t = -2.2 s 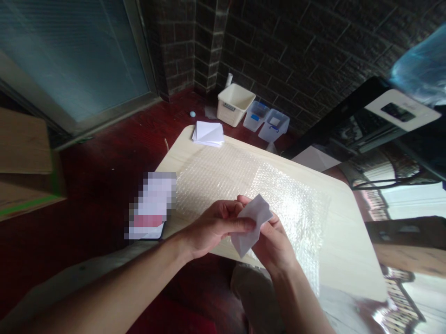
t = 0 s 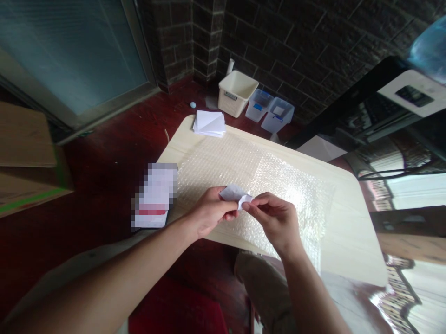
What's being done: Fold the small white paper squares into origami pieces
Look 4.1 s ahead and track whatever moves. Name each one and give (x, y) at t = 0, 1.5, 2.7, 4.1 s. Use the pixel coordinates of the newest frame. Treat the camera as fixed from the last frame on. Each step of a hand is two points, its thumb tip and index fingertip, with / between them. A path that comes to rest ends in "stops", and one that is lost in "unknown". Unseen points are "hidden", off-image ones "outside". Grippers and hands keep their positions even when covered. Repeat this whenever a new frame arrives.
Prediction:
left hand: (247, 207)/(243, 202) (250, 203)/(249, 209) (244, 204)/(246, 192) (242, 199)/(243, 203)

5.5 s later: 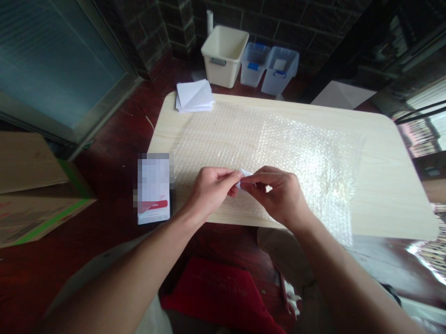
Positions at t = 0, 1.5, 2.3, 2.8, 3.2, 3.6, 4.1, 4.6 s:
folded white origami paper: (243, 176) (246, 175) (248, 174) (254, 170) (247, 163) (240, 158) (248, 156) (234, 164)
left hand: (246, 173)/(245, 184) (247, 171)/(247, 175) (251, 171)/(249, 172) (250, 179)/(249, 179) (246, 174)/(246, 175) (241, 171)/(249, 174) (254, 187)/(262, 179) (250, 168)/(251, 173)
right hand: (245, 183)/(240, 184) (252, 179)/(245, 173) (251, 175)/(253, 171) (259, 170)/(259, 167) (256, 175)/(251, 173) (247, 178)/(250, 168) (258, 166)/(263, 162) (256, 173)/(254, 170)

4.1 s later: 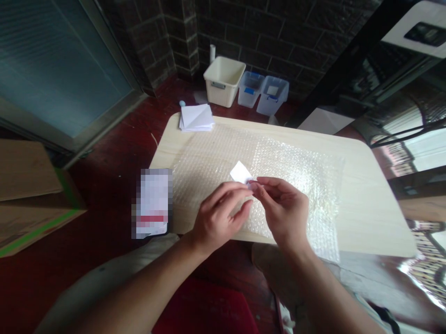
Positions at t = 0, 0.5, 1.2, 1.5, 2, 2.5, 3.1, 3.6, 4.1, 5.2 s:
folded white origami paper: (242, 175) (230, 182) (232, 180) (233, 181) (242, 179) (243, 175) (245, 180) (251, 181) (248, 185) (242, 193)
left hand: (247, 204)/(254, 197) (244, 186)/(245, 190) (249, 191)/(245, 187) (246, 189)/(242, 188) (251, 192)/(251, 186) (246, 185)/(246, 183) (238, 186)/(234, 181) (240, 186)/(232, 183) (237, 183)/(233, 180) (236, 187)/(237, 185)
right hand: (251, 185)/(256, 181) (249, 191)/(247, 188) (249, 191)/(243, 190) (246, 191)/(241, 191) (248, 191)/(250, 190) (243, 188)/(250, 188) (247, 198)/(239, 189) (248, 185)/(248, 194) (256, 182)/(256, 187) (248, 191)/(248, 193)

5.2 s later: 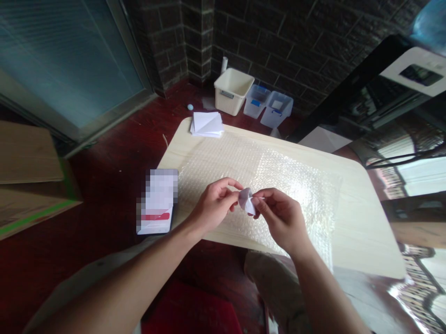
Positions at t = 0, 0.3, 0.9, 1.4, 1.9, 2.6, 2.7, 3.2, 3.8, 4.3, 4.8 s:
folded white origami paper: (247, 200) (252, 200) (247, 190) (248, 192) (250, 194) (250, 195) (250, 196) (249, 193) (249, 190) (248, 191) (248, 193)
left hand: (241, 194)/(242, 192) (247, 198)/(243, 195) (238, 187)/(234, 187) (242, 189)/(239, 190) (246, 193)/(243, 194) (246, 205)/(247, 206) (247, 207)/(246, 208) (242, 199)/(245, 200) (237, 190)/(239, 189) (236, 192)/(239, 192) (242, 195)/(239, 195)
right hand: (254, 199)/(253, 200) (261, 195)/(267, 187) (252, 201)/(254, 195) (256, 199)/(254, 200) (257, 200)/(260, 194) (254, 193)/(258, 182) (253, 192)/(263, 179) (254, 192)/(256, 185) (249, 201)/(252, 183) (255, 196)/(255, 188) (251, 198)/(252, 190)

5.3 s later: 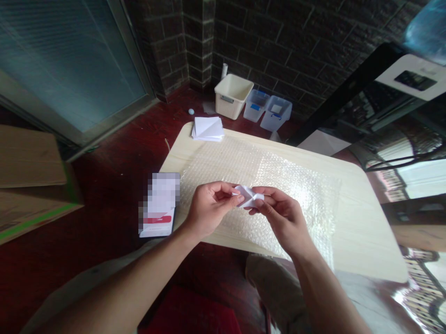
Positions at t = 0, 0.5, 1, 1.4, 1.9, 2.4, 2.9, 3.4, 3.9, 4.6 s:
folded white origami paper: (248, 197) (251, 197) (250, 206) (250, 206) (247, 195) (243, 193) (245, 192) (243, 192) (247, 197) (247, 197)
right hand: (256, 200)/(252, 192) (258, 203)/(255, 185) (261, 205)/(258, 202) (257, 206)/(261, 204) (248, 209)/(255, 194) (251, 201)/(254, 198) (256, 199)/(256, 193) (251, 202)/(248, 201) (252, 208)/(253, 207) (246, 210)/(252, 189)

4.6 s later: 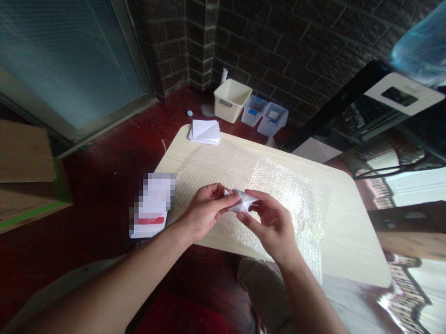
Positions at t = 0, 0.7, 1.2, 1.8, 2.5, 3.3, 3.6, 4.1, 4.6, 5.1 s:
left hand: (241, 197)/(230, 196) (243, 202)/(239, 195) (233, 200)/(239, 192) (232, 205)/(237, 208) (234, 197)/(234, 194) (239, 199)/(236, 195) (236, 192)/(231, 188) (234, 196)/(240, 196) (240, 202)/(243, 205) (237, 200)/(235, 191)
right hand: (239, 213)/(246, 192) (248, 211)/(247, 207) (248, 209)/(247, 206) (247, 209)/(244, 207) (265, 194)/(260, 186) (253, 200)/(251, 208) (253, 201)/(252, 205) (260, 202)/(253, 198) (243, 207)/(242, 203) (248, 203)/(248, 198)

